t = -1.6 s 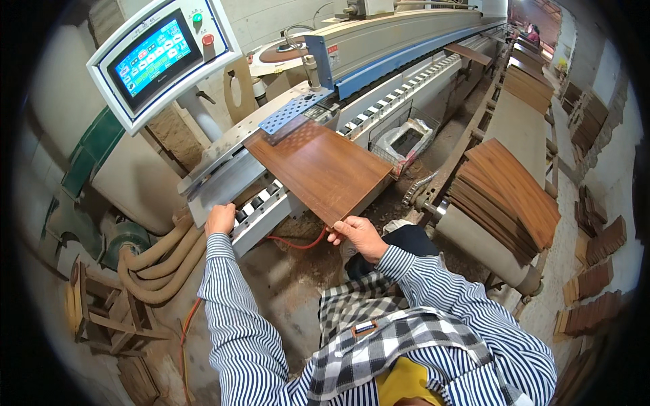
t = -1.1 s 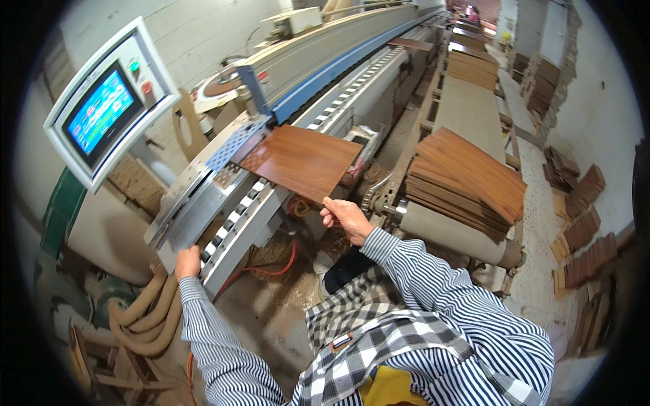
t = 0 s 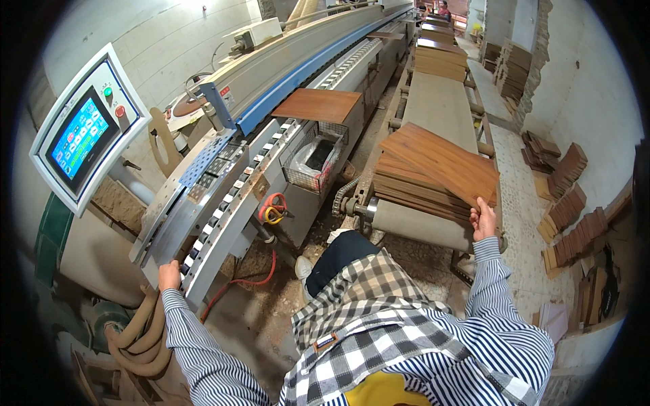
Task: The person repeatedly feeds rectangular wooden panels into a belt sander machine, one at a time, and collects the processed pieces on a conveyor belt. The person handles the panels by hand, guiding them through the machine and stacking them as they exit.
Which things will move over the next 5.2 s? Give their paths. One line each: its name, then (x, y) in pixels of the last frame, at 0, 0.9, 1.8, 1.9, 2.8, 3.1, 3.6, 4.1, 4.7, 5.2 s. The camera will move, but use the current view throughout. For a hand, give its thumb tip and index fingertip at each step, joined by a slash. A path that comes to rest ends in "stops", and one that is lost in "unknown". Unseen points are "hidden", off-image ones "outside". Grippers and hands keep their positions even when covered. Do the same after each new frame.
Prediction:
brown wooden panel: (443, 163) (280, 206) (196, 237) (197, 236) (252, 166) (305, 94) stops
brown wooden panel: hidden (430, 167) (430, 167) (430, 167) (430, 167) (430, 167) (438, 167) (421, 176) (374, 181) (238, 222)
right hand: (480, 199)/(477, 201) (359, 244)/(348, 242) (247, 280)/(251, 293) (247, 279)/(252, 293) (298, 188)/(298, 202) (340, 171)/(334, 179) (492, 201)/(497, 198) (455, 226)/(453, 220) (422, 231)/(416, 225) (283, 247)/(279, 242)

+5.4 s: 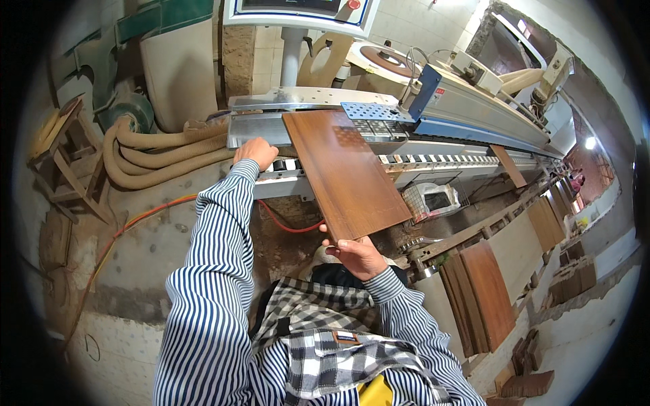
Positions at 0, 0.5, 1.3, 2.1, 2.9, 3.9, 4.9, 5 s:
brown wooden panel: (345, 174) (353, 169) (425, 172) (539, 179) stops
brown wooden panel: (490, 292) (490, 292) (490, 292) (490, 291) (500, 296) (461, 212) (444, 180) (448, 181)
left hand: (271, 150)/(262, 154) (273, 149)/(263, 153) (270, 149)/(259, 153) (270, 146)/(257, 150) (259, 145)/(250, 147) (263, 149)/(253, 152) (266, 150)/(261, 156) (267, 150)/(258, 155)
right hand: (343, 238)/(331, 223) (327, 233)/(321, 229) (421, 212)/(409, 220) (491, 351)/(491, 353) (462, 335)/(463, 333) (402, 265)/(396, 254) (342, 231)/(332, 228) (348, 229)/(338, 228)

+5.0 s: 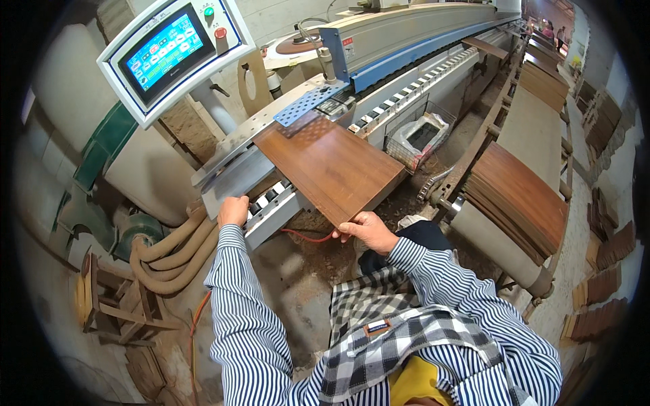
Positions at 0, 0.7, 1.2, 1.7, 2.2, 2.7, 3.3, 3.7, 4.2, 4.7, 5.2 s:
brown wooden panel: (330, 167) (402, 120) (505, 82) stops
brown wooden panel: (524, 191) (524, 191) (524, 191) (524, 192) (515, 190) (496, 195) (345, 175) (307, 181) (332, 162) (382, 128) (474, 78)
right hand: (342, 225)/(335, 228) (411, 161)/(405, 177) (528, 241)/(542, 233) (552, 241)/(555, 242) (523, 250)/(526, 242) (493, 248)/(493, 237) (381, 220)/(373, 211) (326, 244)/(314, 235) (351, 219)/(344, 217) (401, 170)/(396, 182) (503, 223)/(515, 212)

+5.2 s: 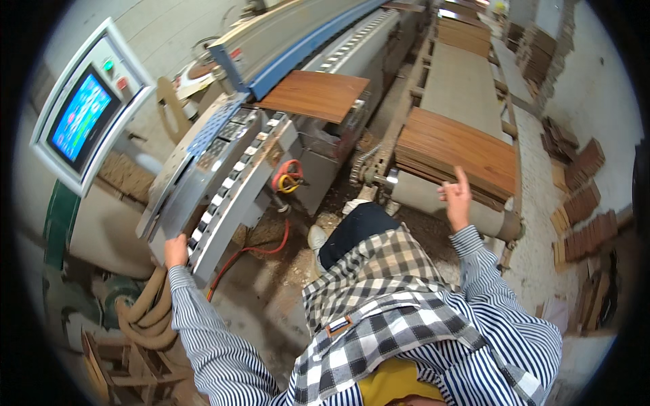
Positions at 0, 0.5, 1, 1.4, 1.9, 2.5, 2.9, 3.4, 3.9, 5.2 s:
brown wooden panel: (458, 148) (461, 150) (449, 158) (428, 161) (252, 185) (184, 223) (200, 197) (255, 138) (319, 37) (319, 37)
brown wooden panel: hidden hidden (457, 149) (457, 149) (457, 149) (457, 149) (457, 149) (457, 149) (457, 149) (403, 156)
right hand: (447, 183)/(457, 168) (510, 187)/(515, 186) (478, 209)/(478, 207) (458, 208)/(454, 203) (337, 206)/(332, 198) (258, 265)/(248, 258) (277, 231)/(274, 233) (316, 164)/(317, 180) (475, 184)/(488, 173) (441, 214)/(436, 204)

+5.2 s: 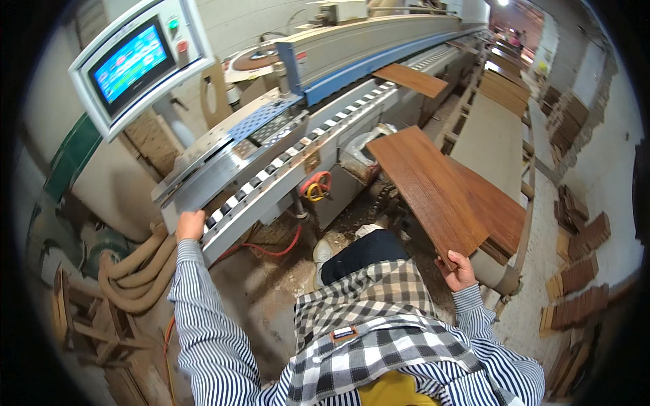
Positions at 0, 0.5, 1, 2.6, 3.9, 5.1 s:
brown wooden panel: (429, 193) (280, 188) (245, 191) (436, 61) stops
brown wooden panel: (493, 206) (493, 206) (493, 206) (475, 200) (435, 193) (250, 181)
right hand: (451, 253)/(447, 243) (322, 233)/(315, 225) (279, 253)/(271, 248) (513, 244)/(520, 244) (449, 255)/(446, 243) (292, 238)/(285, 237)

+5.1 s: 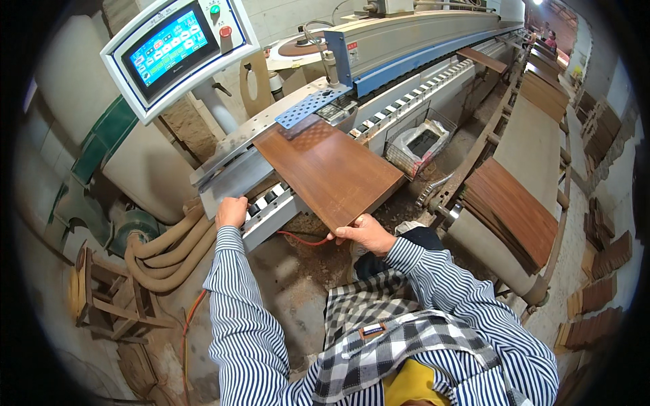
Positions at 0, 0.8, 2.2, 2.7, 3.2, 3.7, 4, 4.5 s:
brown wooden panel: (329, 172) (398, 129) (476, 72) stops
brown wooden panel: (516, 205) (516, 205) (509, 222) (406, 180) (319, 181) (325, 174) (344, 157) (385, 133)
right hand: (338, 229)/(330, 228) (411, 165)/(403, 179) (497, 267)/(500, 257) (441, 235)/(437, 218) (341, 239)/(331, 228) (341, 231)/(333, 223) (363, 210)/(356, 210) (403, 174)/(398, 187)

